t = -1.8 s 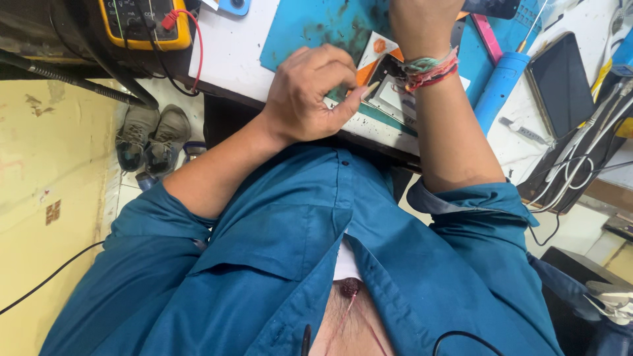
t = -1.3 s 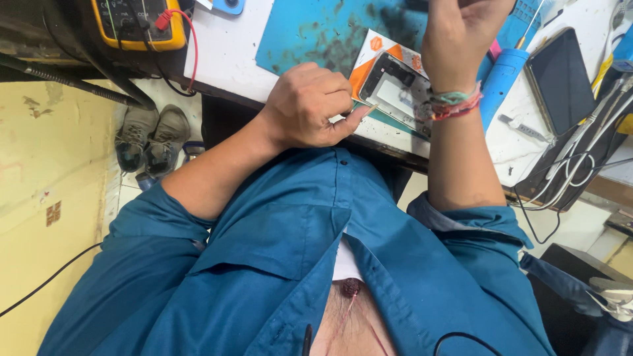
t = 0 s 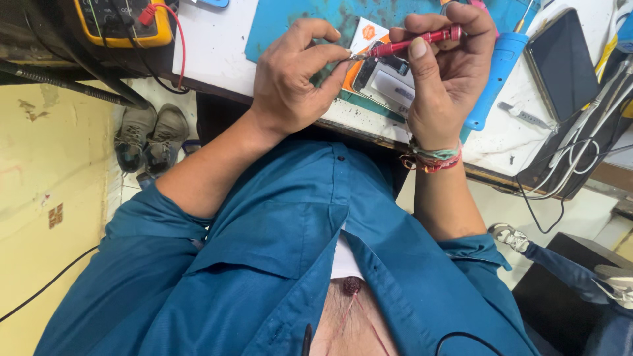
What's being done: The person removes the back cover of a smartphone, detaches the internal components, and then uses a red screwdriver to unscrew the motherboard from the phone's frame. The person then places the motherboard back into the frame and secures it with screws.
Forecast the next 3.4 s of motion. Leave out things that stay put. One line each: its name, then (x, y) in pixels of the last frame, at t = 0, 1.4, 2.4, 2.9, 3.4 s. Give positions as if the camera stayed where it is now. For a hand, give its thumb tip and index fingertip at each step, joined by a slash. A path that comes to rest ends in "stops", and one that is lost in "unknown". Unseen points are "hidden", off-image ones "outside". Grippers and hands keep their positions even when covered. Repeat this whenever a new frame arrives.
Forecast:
red precision screwdriver: (408, 44) (403, 98) (390, 99) hidden hidden
left hand: (348, 66)/(344, 54) (361, 103)/(362, 70) (367, 101)/(369, 68) stops
right hand: (415, 43)/(450, 7) (403, 99)/(417, 82) (386, 112)/(406, 108) (389, 111)/(414, 116) (389, 111)/(412, 116)

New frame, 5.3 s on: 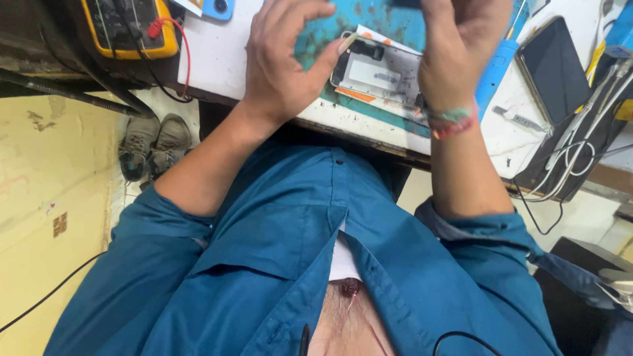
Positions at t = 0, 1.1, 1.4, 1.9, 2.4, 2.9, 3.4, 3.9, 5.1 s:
red precision screwdriver: hidden (453, 78) (494, 70) (479, 68) (479, 56) (481, 50) (464, 57) (472, 57) hidden
left hand: (345, 47)/(332, 18) (383, 73)/(387, 66) (389, 107)/(389, 79) (383, 105)/(382, 86) (385, 102)/(383, 84) (387, 102)/(384, 86) (387, 104)/(384, 87) (386, 102)/(384, 85) (378, 83)/(367, 72)

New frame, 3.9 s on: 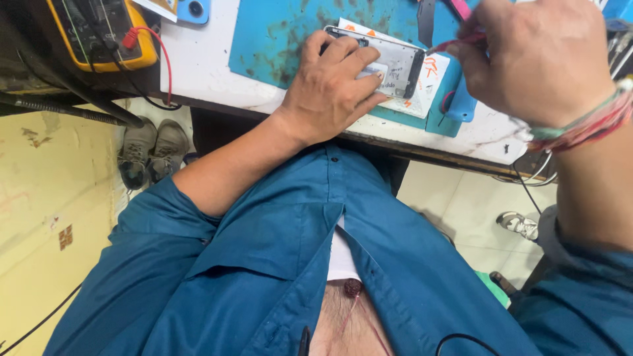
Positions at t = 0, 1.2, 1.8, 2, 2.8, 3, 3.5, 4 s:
red precision screwdriver: (461, 43) hidden (426, 42) (428, 49) (423, 64) (436, 78) (426, 83) (424, 84)
left hand: (378, 95)/(374, 78) (367, 75)/(355, 65) (365, 62)/(360, 55) (367, 66)/(363, 58) (372, 90)/(371, 62) (375, 104)/(368, 76) stops
right hand: (460, 43)/(496, 51) outside (441, 39)/(473, 4) (440, 48)/(475, 16) (422, 66)/(453, 37) (437, 75)/(456, 51) (421, 80)/(435, 64) (423, 90)/(450, 92)

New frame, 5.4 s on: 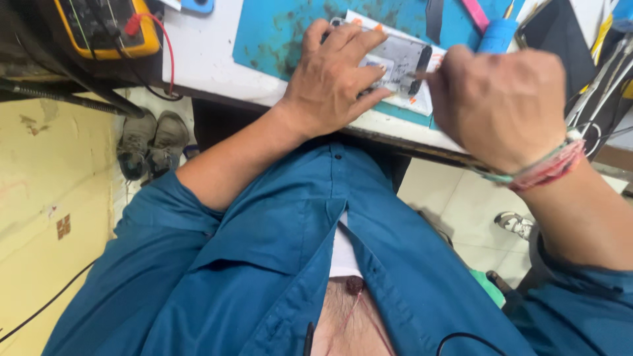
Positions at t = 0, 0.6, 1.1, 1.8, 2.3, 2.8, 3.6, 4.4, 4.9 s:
red precision screwdriver: (427, 76) (436, 76) outside (388, 24) (398, 34) (404, 44) (399, 56) (413, 77) (406, 80)
left hand: (379, 96)/(374, 75) (385, 94)/(378, 72) (311, 38)/(304, 9) (333, 48)/(325, 34) (334, 51)/(328, 45) (341, 64)/(334, 53) (339, 72)/(334, 59) (350, 105)/(340, 58) (347, 107)/(340, 71)
right hand: (420, 80)/(457, 81) (426, 73)/(470, 86) (382, 6)/(398, 11) (405, 16)/outside (414, 29)/(427, 2) (414, 39)/(434, 9) (403, 51)/(425, 24) (414, 72)/(433, 55) (409, 77)/(426, 63)

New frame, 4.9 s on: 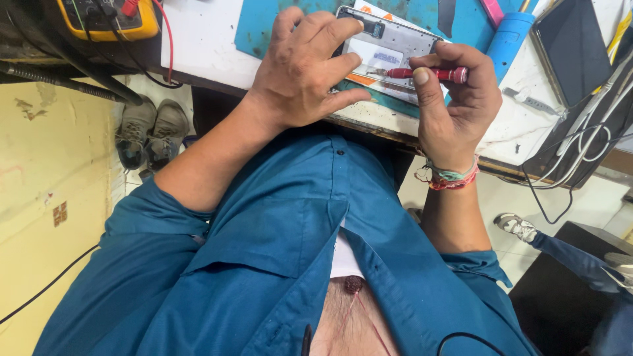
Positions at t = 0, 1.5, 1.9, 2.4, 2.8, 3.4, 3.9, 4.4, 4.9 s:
red precision screwdriver: (417, 73) (414, 80) (406, 81) (381, 79) (382, 78) (384, 76) (386, 75) (388, 73) (390, 71)
left hand: (353, 99)/(347, 61) (360, 84)/(356, 72) (353, 84)/(356, 75) (357, 82)/(352, 74) (357, 84)/(351, 73) (359, 84)/(352, 69) stops
right hand: (421, 69)/(439, 55) (418, 76)/(438, 62) (402, 80)/(416, 70) (384, 87)/(400, 88) (383, 85)/(410, 86) (387, 86)/(417, 90) (381, 87)/(410, 84) (386, 79)/(411, 85) (382, 76)/(414, 82)

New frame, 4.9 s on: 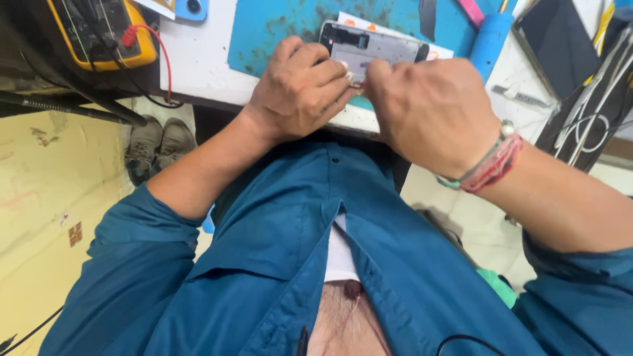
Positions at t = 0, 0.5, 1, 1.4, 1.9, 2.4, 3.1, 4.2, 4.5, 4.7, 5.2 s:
red precision screwdriver: (372, 78) (375, 76) (411, 110) (405, 111) (399, 112) (422, 70) (332, 36) (381, 36) (376, 36) (373, 40) (370, 46)
left hand: (348, 90)/(340, 81) (347, 90)/(341, 79) (363, 116)/(365, 73) (372, 121)/(374, 94) (365, 97)/(369, 94) (265, 9)/(271, 2) (264, 51)/(258, 12) (304, 50)/(298, 51) stops
right hand: (364, 84)/(395, 88) (386, 78)/(414, 83) (413, 115)/(423, 108) (408, 123)/(420, 120) (404, 120)/(414, 120) (420, 77)/(431, 75) (329, 39)/(351, 5) (383, 40)/(415, 13) (376, 39)/(405, 13) (371, 45)/(400, 13) (366, 49)/(393, 18)

